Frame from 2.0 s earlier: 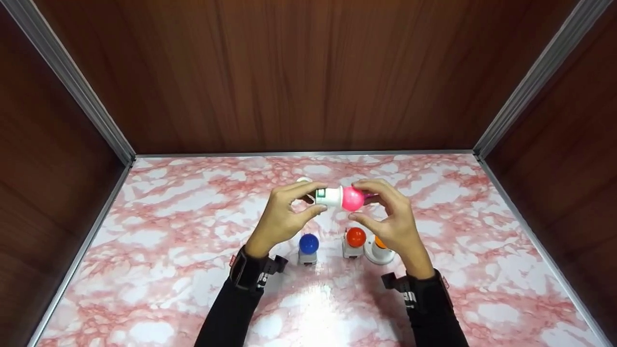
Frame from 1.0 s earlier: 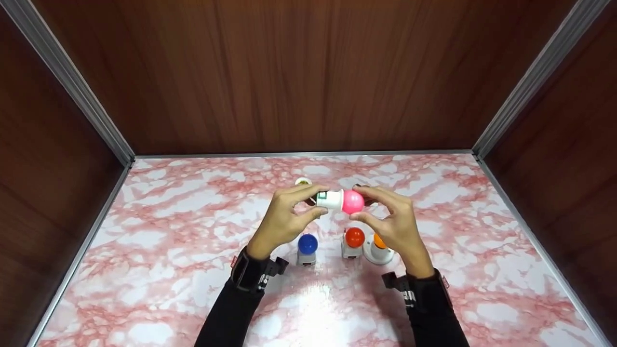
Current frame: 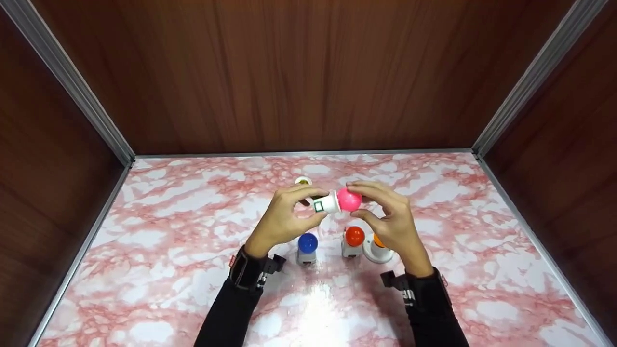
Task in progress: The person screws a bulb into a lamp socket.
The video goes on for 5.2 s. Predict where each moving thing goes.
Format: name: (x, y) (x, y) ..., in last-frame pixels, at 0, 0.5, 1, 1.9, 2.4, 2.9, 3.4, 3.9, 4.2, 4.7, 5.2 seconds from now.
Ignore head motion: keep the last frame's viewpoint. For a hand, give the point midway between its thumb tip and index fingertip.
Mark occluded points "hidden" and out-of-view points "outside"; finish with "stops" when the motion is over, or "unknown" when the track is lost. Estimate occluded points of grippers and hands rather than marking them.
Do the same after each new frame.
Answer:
pink bulb: (349, 200) (342, 205) (337, 205) (293, 224) (287, 234) (287, 243) (301, 244) (310, 244) stops
white plug-in lamp socket: (326, 203) (322, 212) (318, 215) (288, 235) (286, 249) (288, 257) (302, 257) (310, 257) stops
blue bulb in white socket: (307, 247) (307, 247) (307, 247) (307, 247) (307, 247) (307, 247) (321, 247) (331, 247) stops
left hand: (333, 202) (333, 211) (328, 213) (295, 231) (290, 246) (290, 248) (304, 249) (312, 247) (307, 234) (306, 209) (305, 190)
right hand: (354, 198) (348, 204) (351, 200) (405, 180) (414, 180) (413, 180) (412, 181) (410, 182) (404, 184) (391, 188) (383, 186)

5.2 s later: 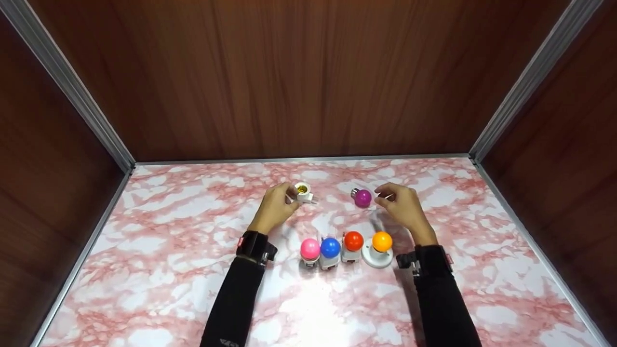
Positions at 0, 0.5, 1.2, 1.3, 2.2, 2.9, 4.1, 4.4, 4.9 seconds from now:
white plug-in lamp socket: (304, 193) (303, 192) (305, 197) (305, 198) (286, 200) (295, 199) (307, 200) (309, 199) (313, 202)
purple bulb: (362, 198) (361, 198) (365, 205) (365, 205) (386, 198) (386, 194) (353, 199) (348, 201) (345, 202)
left hand: (304, 195) (304, 185) (309, 199) (308, 200) (293, 193) (306, 196) (313, 199) (314, 199) (319, 200)
right hand: (381, 191) (368, 189) (369, 201) (370, 201) (391, 193) (390, 187) (362, 197) (357, 198) (352, 200)

